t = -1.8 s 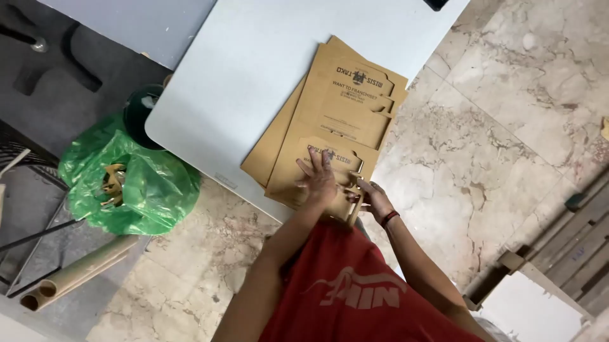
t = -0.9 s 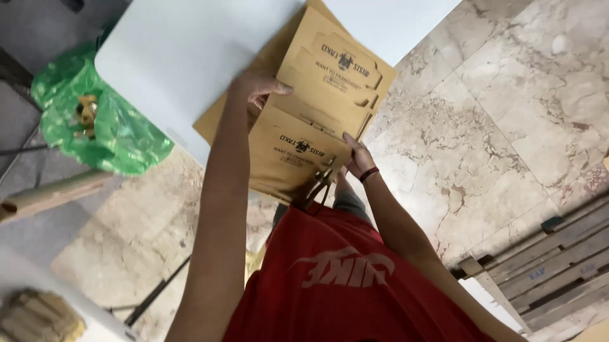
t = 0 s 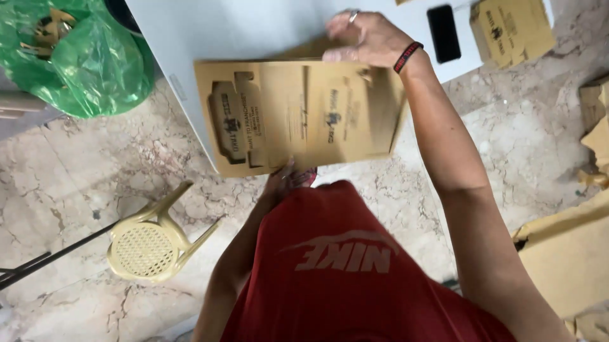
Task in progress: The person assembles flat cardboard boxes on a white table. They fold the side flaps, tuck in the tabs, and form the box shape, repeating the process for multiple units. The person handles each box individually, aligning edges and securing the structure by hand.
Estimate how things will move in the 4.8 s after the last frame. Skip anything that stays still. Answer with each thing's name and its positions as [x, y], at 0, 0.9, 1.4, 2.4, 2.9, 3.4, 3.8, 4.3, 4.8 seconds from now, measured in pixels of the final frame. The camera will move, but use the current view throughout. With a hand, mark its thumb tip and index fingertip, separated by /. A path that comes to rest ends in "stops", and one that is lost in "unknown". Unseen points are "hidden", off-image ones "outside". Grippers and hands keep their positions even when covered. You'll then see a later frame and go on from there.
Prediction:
die-cut cardboard sheet frame: [300, 114] [294, 120] [299, 116] [298, 105] [306, 100] [309, 97] [307, 101] [303, 101] [308, 95]
left hand: [292, 160]/[298, 159] [272, 140]/[248, 137] [357, 65]/[372, 54] [374, 93]/[384, 91] [377, 82]/[378, 88] [376, 89]/[379, 90] [367, 87]/[380, 85] [362, 90]/[367, 95] [373, 82]/[374, 87]
right hand: [326, 60]/[327, 33] [378, 122]/[379, 123] [379, 118]/[378, 119] [376, 116]/[379, 117] [380, 112]/[383, 114] [379, 112]/[378, 110] [381, 107]/[379, 109] [380, 108]/[381, 113] [382, 105]/[380, 106]

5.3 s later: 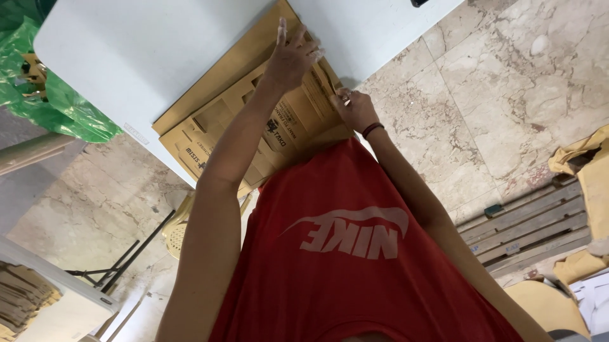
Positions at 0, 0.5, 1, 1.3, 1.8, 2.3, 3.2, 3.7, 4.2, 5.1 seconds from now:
die-cut cardboard sheet frame: [255, 120] [250, 117] [250, 119] [248, 119] [250, 121] [247, 125] [250, 135] [253, 136] [252, 136] [257, 132]
left hand: [299, 63]/[324, 48] [290, 42]/[309, 31] [297, 49]/[298, 37] [292, 52]/[295, 26] [301, 38]/[305, 21] [296, 45]/[308, 21] [320, 122]/[317, 90] [325, 124]/[314, 82] [343, 114]/[300, 94] [309, 135]/[321, 103]
right hand: [332, 97]/[334, 95] [324, 87]/[328, 81] [322, 88]/[325, 84] [323, 88]/[323, 73] [339, 96]/[345, 95] [322, 89]/[335, 89] [319, 100]/[330, 98] [321, 102]/[328, 104] [338, 135]/[348, 140] [320, 139]/[317, 138]

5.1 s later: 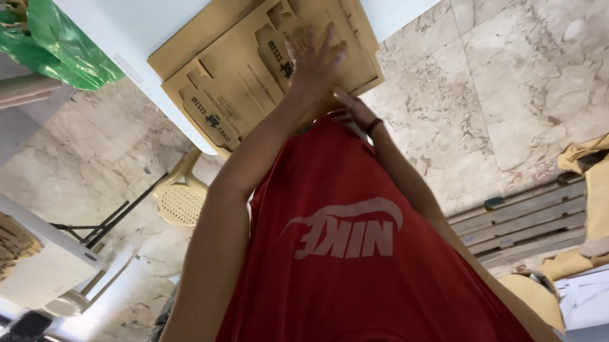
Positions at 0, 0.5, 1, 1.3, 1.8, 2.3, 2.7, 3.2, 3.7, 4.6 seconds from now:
die-cut cardboard sheet frame: [268, 74] [269, 72] [278, 70] [280, 75] [274, 66] [271, 54] [273, 66] [283, 63] [274, 59] [262, 53]
printed cardboard box blank: hidden hidden hidden hidden hidden hidden hidden [313, 41] [310, 22] [301, 23]
left hand: [328, 83]/[347, 44] [299, 69]/[345, 44] [356, 81]/[350, 69] [340, 87]/[363, 81] [287, 67]/[334, 47] [323, 88]/[337, 48] [286, 70]/[333, 42] [297, 61]/[333, 44] [347, 88]/[348, 56] [361, 89]/[348, 71]
right hand: [339, 91]/[334, 92] [324, 98]/[321, 107] [327, 91]/[330, 99] [329, 89]/[327, 107] [325, 77]/[340, 82] [317, 84]/[324, 72] [315, 78]/[321, 100] [314, 91]/[327, 86] [353, 67]/[353, 77] [354, 48]/[351, 56]

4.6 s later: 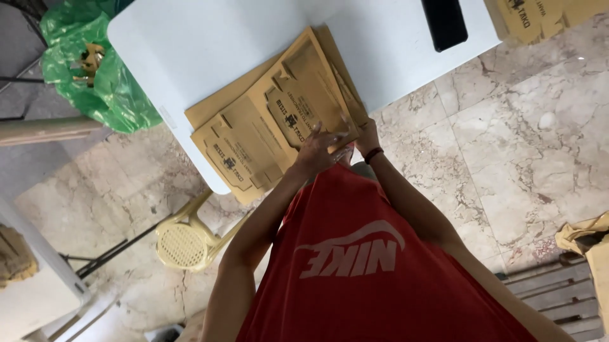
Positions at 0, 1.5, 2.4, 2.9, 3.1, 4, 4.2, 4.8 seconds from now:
die-cut cardboard sheet frame: [274, 119] [272, 124] [288, 134] [282, 133] [283, 137] [281, 146] [281, 150] [269, 156]
printed cardboard box blank: [306, 100] outside hidden hidden hidden hidden hidden hidden
left hand: [349, 151]/[339, 137] [362, 221]/[344, 219] [267, 173]/[234, 169] [285, 155]/[248, 135] [270, 164]/[254, 139] [247, 171]/[275, 151] [254, 170]/[277, 151] [236, 174]/[266, 154]
right hand: [349, 121]/[346, 127] outside [316, 159]/[311, 167] [309, 166]/[297, 163] [294, 162]/[302, 162] [267, 185]/[278, 189] [262, 186]/[264, 191] [252, 188]/[263, 206]

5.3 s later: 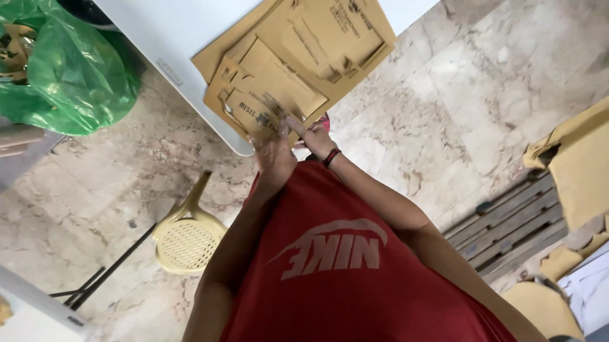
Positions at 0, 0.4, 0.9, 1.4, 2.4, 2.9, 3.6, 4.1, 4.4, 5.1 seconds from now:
die-cut cardboard sheet frame: [303, 65] [298, 49] [306, 37] outside [300, 69] [298, 63] outside outside outside outside
left hand: [294, 146]/[283, 112] [287, 133]/[284, 122] [267, 117]/[263, 92] [200, 6]/outside [242, 110]/[213, 108] [248, 110]/[236, 110] outside outside outside outside
right hand: [289, 123]/[295, 138] [368, 102]/[361, 60] [394, 10]/[391, 5] unknown

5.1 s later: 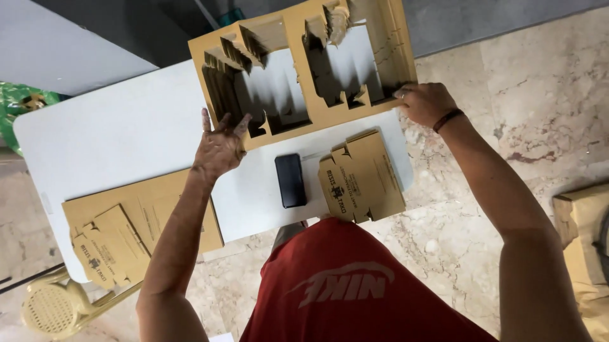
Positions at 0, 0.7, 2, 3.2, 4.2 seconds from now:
die-cut cardboard sheet frame: [304, 66] [293, 111] stops
printed cardboard box blank: [109, 247] [109, 247] [184, 259] [369, 173] [345, 199]
left hand: [246, 155]/[250, 115] [179, 291]/[147, 289] [166, 299]/[156, 283] [350, 190]/[333, 181] [334, 202]/[328, 185]
right hand: [401, 105]/[401, 99] [230, 256]/[230, 239] [212, 249]/[217, 236] [388, 183]/[405, 175] [380, 253]/[389, 255]

